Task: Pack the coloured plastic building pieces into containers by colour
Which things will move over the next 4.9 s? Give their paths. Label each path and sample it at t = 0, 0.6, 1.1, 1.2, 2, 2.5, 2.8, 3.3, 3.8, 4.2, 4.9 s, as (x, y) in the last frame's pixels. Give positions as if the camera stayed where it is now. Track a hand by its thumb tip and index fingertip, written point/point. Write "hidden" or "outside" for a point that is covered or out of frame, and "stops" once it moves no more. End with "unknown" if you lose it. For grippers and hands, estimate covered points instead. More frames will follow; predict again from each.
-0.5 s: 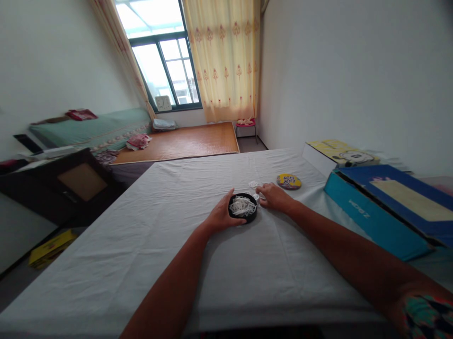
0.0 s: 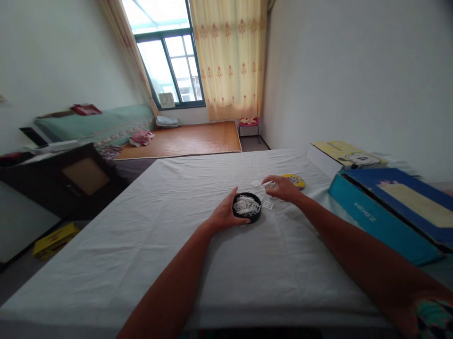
bunch of white plastic building pieces: (269, 186) (249, 201) hidden hidden hidden hidden hidden hidden hidden hidden hidden
bunch of white plastic building pieces: (264, 199) (264, 199) (264, 199) (268, 198) (264, 194) (261, 197) (263, 197) (266, 198) (267, 193) (241, 202) hidden
left hand: (249, 224)/(238, 186) (250, 226)/(239, 187) (245, 222)/(236, 186) (245, 222)/(236, 187) (247, 223)/(237, 187) (241, 220)/(232, 186) (239, 222)/(233, 188) (240, 222)/(234, 188) (242, 222)/(235, 188) (243, 223)/(235, 188) (243, 223)/(243, 198)
right hand: (268, 189)/(262, 185) (252, 205)/(244, 202) (268, 204)/(268, 190) (267, 210)/(261, 196) (270, 187)/(266, 186) (257, 185)/(254, 178) (250, 201)/(244, 196) (269, 210)/(261, 194) (268, 193)/(264, 193) (245, 203)/(238, 200) (255, 194)/(249, 193)

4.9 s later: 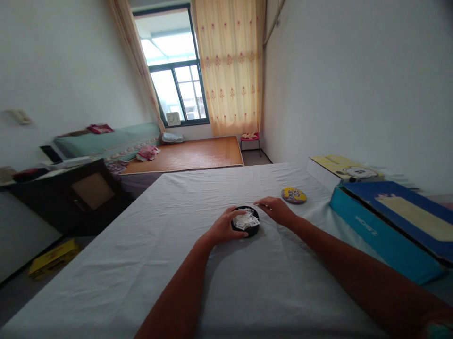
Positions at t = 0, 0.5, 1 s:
left hand: (246, 238)/(246, 212) (247, 237)/(237, 200) (248, 238)/(238, 201)
right hand: (258, 207)/(252, 207) (247, 224)/(243, 224) (281, 198)/(285, 187)

